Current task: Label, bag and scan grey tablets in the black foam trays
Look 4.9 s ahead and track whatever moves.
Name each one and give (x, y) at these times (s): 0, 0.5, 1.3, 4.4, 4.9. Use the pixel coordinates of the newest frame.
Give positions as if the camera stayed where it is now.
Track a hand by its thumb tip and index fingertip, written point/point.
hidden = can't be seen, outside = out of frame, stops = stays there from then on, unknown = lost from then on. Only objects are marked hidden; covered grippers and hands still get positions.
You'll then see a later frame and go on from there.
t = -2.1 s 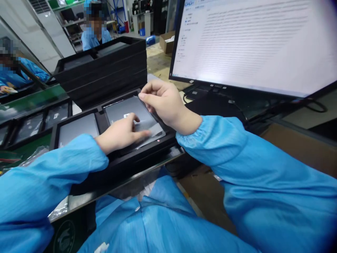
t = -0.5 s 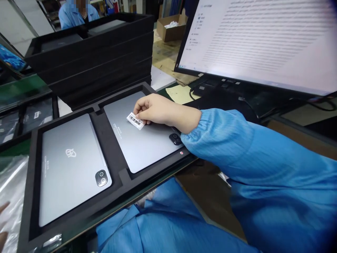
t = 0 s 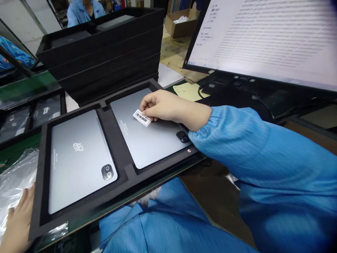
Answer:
white barcode label: (142, 118) (142, 103) (173, 91) hidden hidden
grey tablet: (147, 130) (147, 130) (142, 123) hidden hidden
right hand: (139, 119)/(142, 111) (146, 104)/(144, 96) (174, 93)/(178, 86) (163, 138)/(159, 133) (158, 138)/(157, 132)

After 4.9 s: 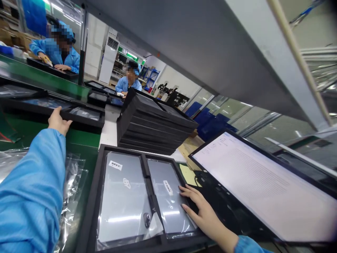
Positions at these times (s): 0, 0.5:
black foam tray with tablets: (66, 112) (61, 102)
left hand: (61, 106)/(64, 110) (61, 92)/(59, 93)

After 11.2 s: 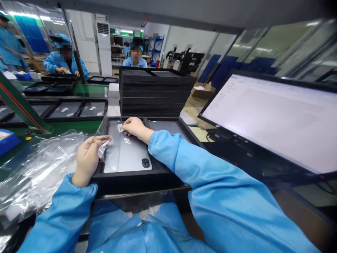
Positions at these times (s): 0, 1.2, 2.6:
white barcode label: (121, 128) (120, 128) (128, 118)
clear plastic bag: (103, 141) (63, 143) (66, 156)
left hand: (102, 141)/(100, 148) (85, 162)/(80, 161) (108, 137)/(102, 137)
right hand: (120, 128)/(123, 127) (120, 132)/(121, 130) (130, 123)/(130, 122)

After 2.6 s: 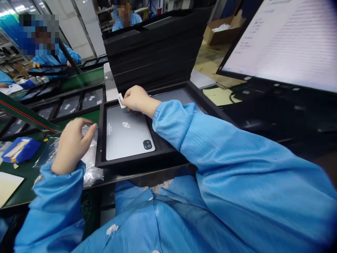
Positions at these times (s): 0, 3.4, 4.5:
white barcode label: hidden (177, 114) (189, 87)
clear plastic bag: (174, 97) (77, 143) hidden
left hand: (101, 128)/(99, 128) (96, 158)/(98, 138) unknown
right hand: (124, 105)/(124, 105) (175, 114)/(179, 105) (191, 84)/(199, 79)

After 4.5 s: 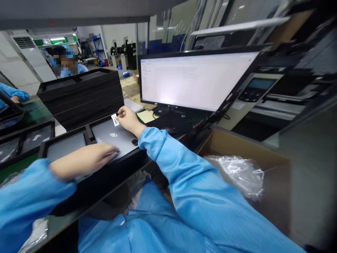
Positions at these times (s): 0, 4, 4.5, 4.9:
black foam tray with tablets: hidden (96, 193) (110, 161) (110, 150)
right hand: (115, 118)/(118, 115) (145, 171)/(138, 160) (157, 158)/(154, 155) (129, 162)/(129, 156)

